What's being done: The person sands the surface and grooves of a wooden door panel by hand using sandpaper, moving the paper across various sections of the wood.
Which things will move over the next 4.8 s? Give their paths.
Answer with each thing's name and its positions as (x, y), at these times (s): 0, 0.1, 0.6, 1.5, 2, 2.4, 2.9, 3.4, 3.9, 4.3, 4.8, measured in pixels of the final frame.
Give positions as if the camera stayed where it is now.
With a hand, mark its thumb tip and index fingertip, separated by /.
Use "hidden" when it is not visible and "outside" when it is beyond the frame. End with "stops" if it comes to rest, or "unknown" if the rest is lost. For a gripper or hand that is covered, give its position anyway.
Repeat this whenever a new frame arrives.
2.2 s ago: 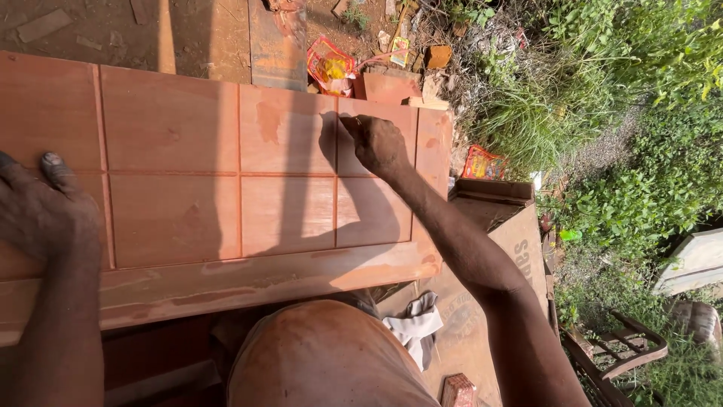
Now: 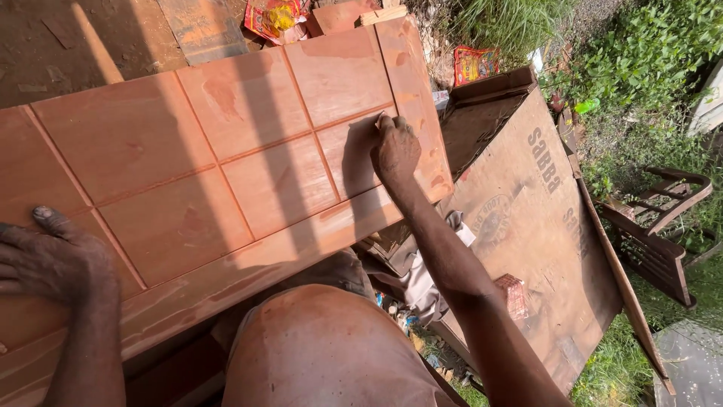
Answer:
small flat reddish-brown sandpaper-like scraper: (380, 120) (358, 142) (362, 132) (176, 255) (102, 227) (146, 181) (86, 201) (5, 332) outside outside outside
left hand: (41, 208)/outside (43, 209)/outside (37, 200)/outside outside outside unknown
right hand: (386, 139)/(380, 130) (373, 152)/(365, 141) (373, 146)/(364, 136) (221, 261)/(163, 249) (129, 222)/(75, 219) (157, 174)/(120, 174) (110, 194)/(62, 204) (17, 328)/outside outside outside outside

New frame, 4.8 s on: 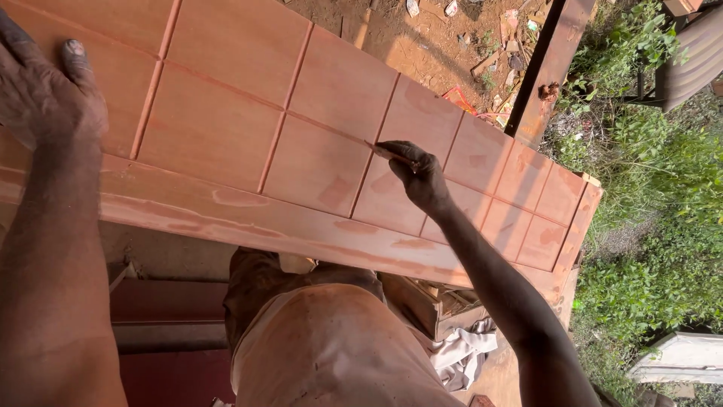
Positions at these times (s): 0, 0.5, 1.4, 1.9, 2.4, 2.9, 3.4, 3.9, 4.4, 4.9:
small flat reddish-brown sandpaper-like scraper: (390, 155) (330, 100) (336, 32) (335, 31) (400, 73) (294, 10) outside (289, 23) outside outside
left hand: (82, 46)/outside (73, 26)/outside (72, 40)/outside (71, 36)/outside (65, 29)/outside (78, 38)/outside (73, 46)/outside (53, 43)/outside outside outside
right hand: (389, 162)/(376, 148) (342, 111)/(319, 88) (349, 50)/(326, 21) (373, 22)/(323, 24) (435, 64)/(388, 74) (305, 21)/outside outside (325, 19)/(275, 27) outside outside

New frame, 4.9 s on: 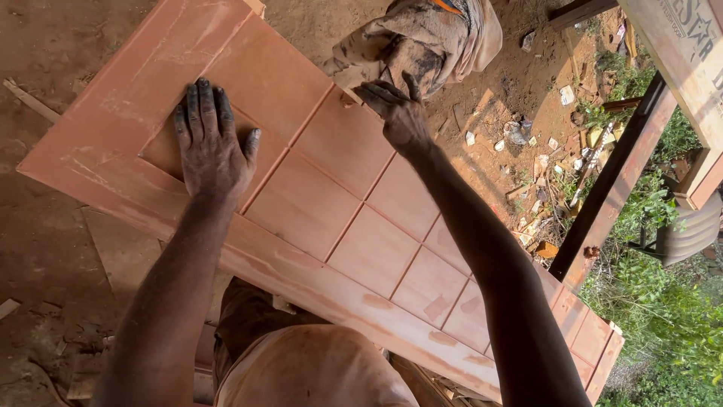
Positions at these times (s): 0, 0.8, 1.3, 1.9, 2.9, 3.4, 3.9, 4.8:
small flat reddish-brown sandpaper-like scraper: (371, 99) (347, 143) (349, 154) (273, 21) (325, 69) (333, 83) (269, 85) (222, 150)
left hand: (258, 130)/(217, 88) (258, 125)/(215, 82) (257, 126)/(215, 82) (256, 128)/(210, 82) (255, 128)/(208, 83) (255, 128)/(210, 84) (224, 152)/(191, 106) (179, 141)/(194, 140)
right hand: (391, 109)/(356, 92) (373, 151)/(339, 140) (375, 159)/(338, 149) (310, 43)/(267, 15) (351, 61)/(312, 72) (358, 80)/(319, 85) (300, 99)/(256, 85) (246, 161)/(210, 151)

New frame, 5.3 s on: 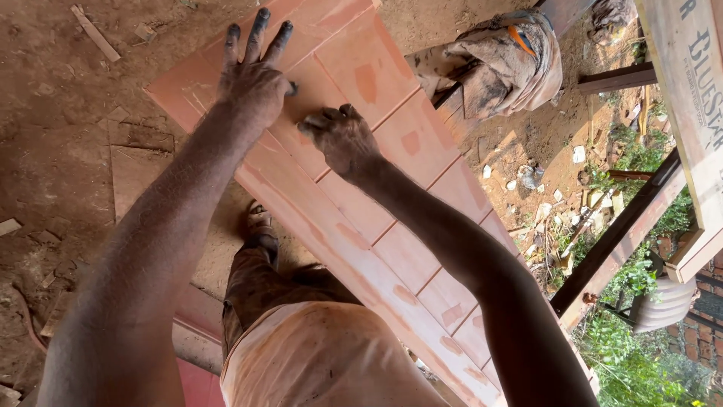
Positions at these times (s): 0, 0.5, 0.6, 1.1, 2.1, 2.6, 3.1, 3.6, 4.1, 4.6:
small flat reddish-brown sandpaper-like scraper: (310, 127) (385, 199) (376, 199) (372, 215) outside outside outside (523, 370) (542, 336) (530, 278)
left hand: (261, 97)/(282, 99) (276, 131)/(279, 99) (275, 131)/(278, 96) (282, 129)/(285, 94) (427, 278)/(462, 244) (426, 297)/(467, 281) (425, 290)/(469, 272) (337, 159)/(361, 100) unknown
right hand: (329, 143)/(304, 129) (397, 213)/(370, 191) (386, 215)/(368, 195) (379, 226)/(370, 212) outside outside outside (519, 387)/(526, 369) (540, 348)/(539, 332) (528, 290)/(526, 277)

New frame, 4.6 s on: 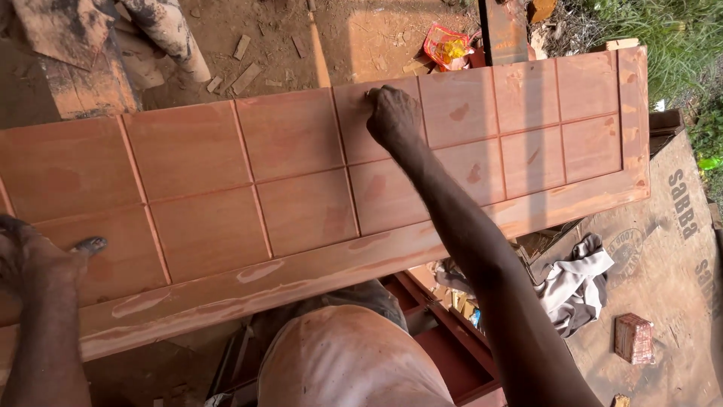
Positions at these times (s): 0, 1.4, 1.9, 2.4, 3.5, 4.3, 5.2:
small flat reddish-brown sandpaper-like scraper: (369, 95) (264, 243) (212, 255) (337, 201) (576, 71) (526, 16) (243, 256)
left hand: (105, 242)/outside (105, 237)/outside (106, 237)/outside (109, 241)/(70, 236) (305, 177)/(242, 132) (316, 171)/(249, 132) (85, 403)/outside
right hand: (381, 108)/(368, 98) (282, 245)/(251, 233) (231, 257)/(198, 248) (348, 210)/(331, 196) (583, 85)/(577, 65) (541, 11)/(519, 13) (257, 256)/(241, 238)

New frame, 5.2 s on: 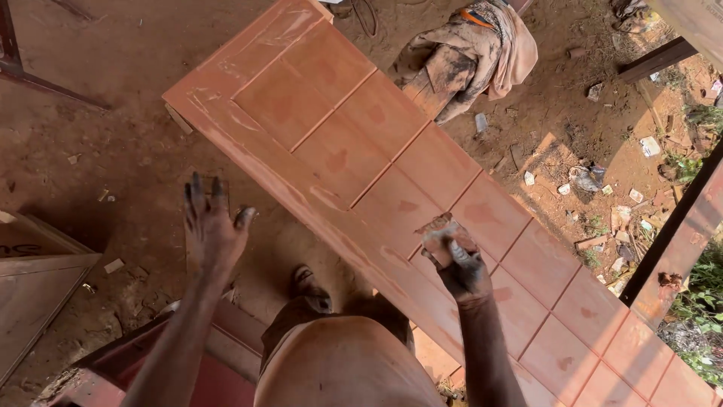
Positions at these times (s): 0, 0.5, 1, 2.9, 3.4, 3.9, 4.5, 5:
small flat reddish-brown sandpaper-like scraper: (443, 237) (328, 128) (267, 20) outside outside outside outside outside
left hand: (253, 210)/(217, 176) (176, 144)/(159, 115) (88, 196)/(90, 193) outside outside outside outside outside
right hand: (458, 246)/(451, 228) (339, 131)/(333, 123) (275, 18)/(278, 18) outside outside outside outside outside

